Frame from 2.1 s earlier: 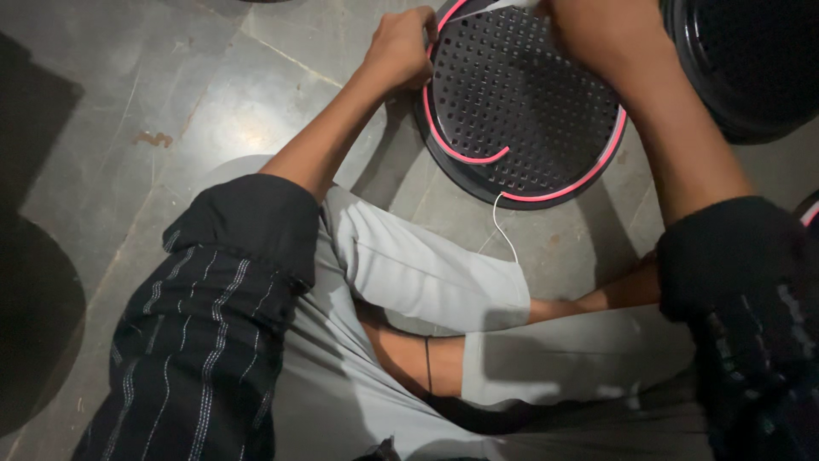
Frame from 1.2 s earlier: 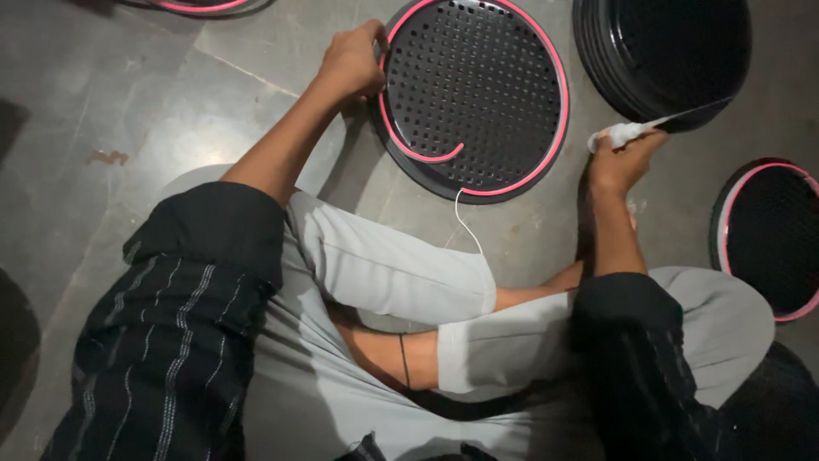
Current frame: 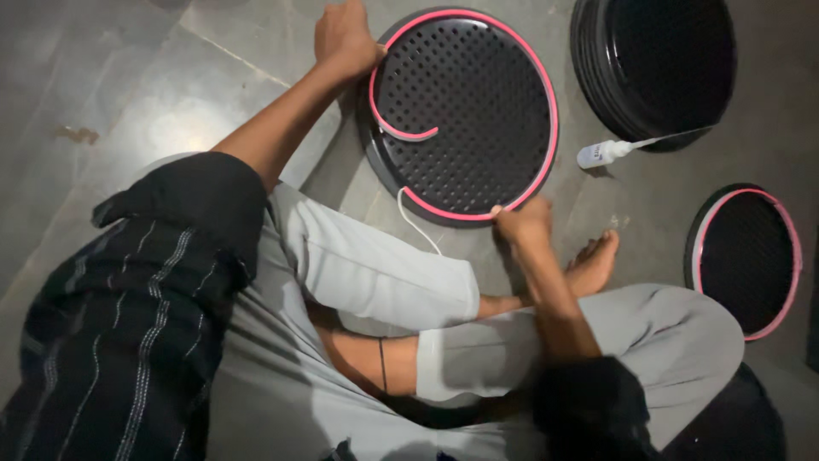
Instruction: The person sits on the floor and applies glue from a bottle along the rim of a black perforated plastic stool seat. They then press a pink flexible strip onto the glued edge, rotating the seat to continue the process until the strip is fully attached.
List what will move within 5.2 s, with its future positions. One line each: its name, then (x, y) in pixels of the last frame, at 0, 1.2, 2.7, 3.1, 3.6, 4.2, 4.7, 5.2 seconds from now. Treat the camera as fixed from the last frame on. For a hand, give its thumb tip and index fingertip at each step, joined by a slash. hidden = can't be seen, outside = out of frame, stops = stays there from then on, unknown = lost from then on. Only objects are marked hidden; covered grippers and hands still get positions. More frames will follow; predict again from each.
pink flexible strip: (536, 60) (546, 74) (554, 86) (555, 87) (551, 88) (545, 89) (558, 88) (557, 89)
white glue bottle with long nozzle: (601, 154) (601, 154) (601, 154) (601, 154) (601, 154) (601, 154) (617, 146) (499, 126)
left hand: (382, 47)/(363, 21) (401, 43)/(386, 50) (373, 74)/(372, 58) (373, 63)/(375, 60) (372, 77)/(373, 70) (364, 77)/(361, 64) (379, 76)/(386, 69) (380, 74)/(380, 66)
right hand: (495, 207)/(519, 205) (386, 154)/(384, 139) (386, 165)/(385, 146) (388, 165)/(385, 145) (390, 156)/(391, 149) (536, 161)/(540, 174) (600, 145)/(613, 140) (491, 141)/(501, 113)

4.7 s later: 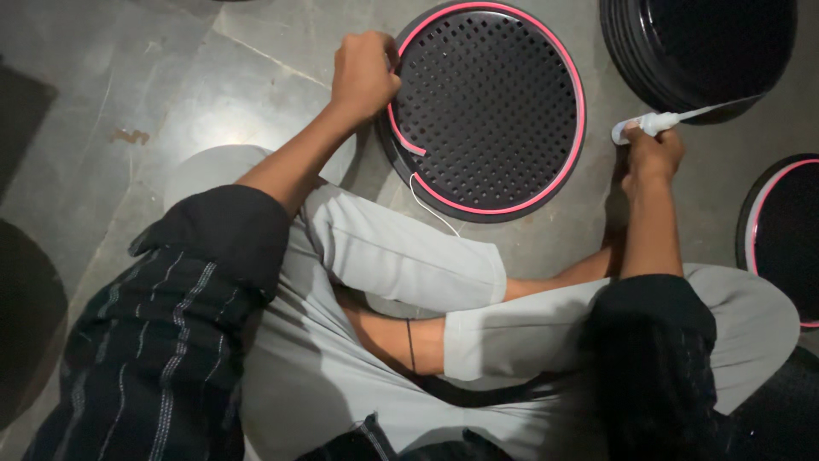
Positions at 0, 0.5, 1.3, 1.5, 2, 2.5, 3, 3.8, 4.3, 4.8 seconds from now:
pink flexible strip: (573, 69) (572, 69) (565, 50) (572, 160) (576, 147) (582, 151) (582, 74) (579, 68) (599, 86) (596, 107)
white glue bottle with long nozzle: (641, 127) (494, 119) (474, 87) (470, 76) (456, 49) (501, 67) (639, 107) (633, 123) stops
left hand: (385, 71)/(392, 63) (387, 69)/(386, 61) (377, 60)/(380, 64) (378, 60)/(379, 64) (381, 68)/(380, 68) (390, 70)/(370, 57) (387, 72)/(372, 70) (389, 71)/(368, 56) (406, 29)/(400, 4) (415, 37)/(402, 10)
right hand: (626, 126)/(641, 119) (501, 131)/(510, 101) (501, 99)/(495, 78) (499, 83)/(497, 65) (488, 57)/(496, 47) (517, 76)/(524, 57) (630, 117)/(652, 98) (552, 160)/(578, 176) (515, 204)/(519, 224) (492, 213)/(500, 230)

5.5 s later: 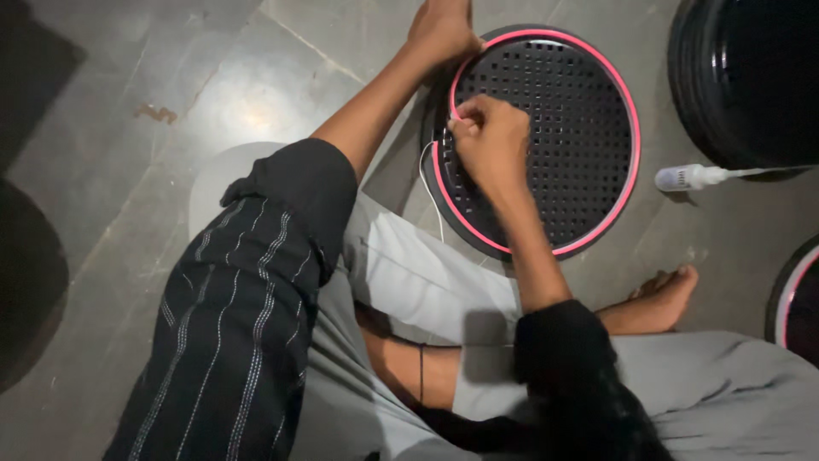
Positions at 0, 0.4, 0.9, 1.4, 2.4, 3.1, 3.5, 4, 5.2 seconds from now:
pink flexible strip: (636, 150) (645, 153) (638, 152) (640, 154) (644, 162) (640, 161) (640, 163) (630, 169) (608, 218)
white glue bottle with long nozzle: (686, 178) (686, 178) (686, 178) (686, 178) (686, 178) (686, 178) (686, 178) (686, 178) (564, 107)
left hand: (481, 49)/(463, 27) (489, 51)/(470, 35) (486, 55)/(473, 37) (461, 68)/(462, 39) (458, 69)/(454, 54) (456, 74)/(448, 60) (456, 69)/(448, 60) (450, 77)/(440, 69) (452, 81)/(447, 74)
right hand: (459, 120)/(464, 112) (456, 120)/(454, 116) (453, 122)/(450, 109) (460, 125)/(446, 114) (463, 127)/(448, 108) (482, 65)/(484, 55) (495, 65)/(493, 47) (667, 208)/(702, 211) (573, 144)/(562, 94)

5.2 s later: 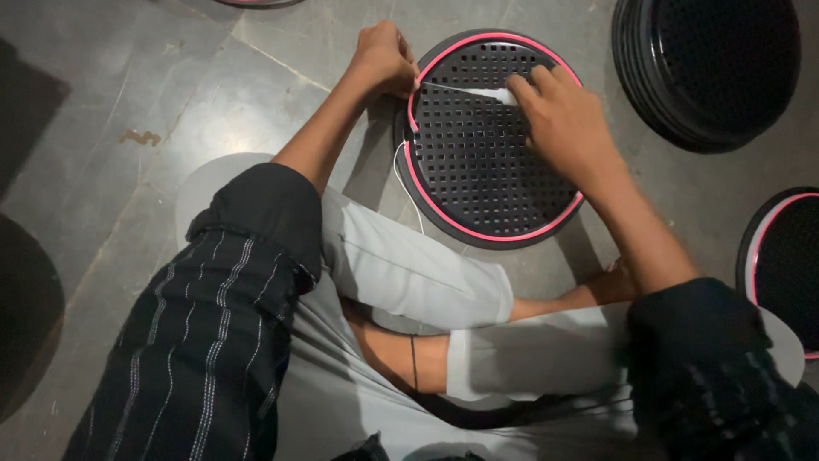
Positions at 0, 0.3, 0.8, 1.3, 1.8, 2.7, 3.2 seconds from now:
black perforated stool seat: (496, 138) (497, 136) (499, 137) (502, 138) (500, 139) (500, 151) (506, 152)
pink flexible strip: (575, 200) (582, 186) (589, 168) (597, 150) (595, 152) (594, 168) (597, 185)
white glue bottle with long nozzle: (513, 96) (503, 75) (496, 53) (557, 61) (646, 138) stops
left hand: (413, 81)/(407, 75) (412, 80)/(403, 75) (409, 79)/(402, 74) (412, 87)/(405, 77) (406, 88)/(398, 69) (430, 74)/(412, 57) (434, 86)/(426, 73)
right hand: (531, 131)/(514, 84) (522, 84)/(512, 66) (515, 55)/(514, 50) (578, 73)/(564, 52) (643, 136)/(698, 114) (535, 198)/(559, 221) (534, 209)/(563, 234)

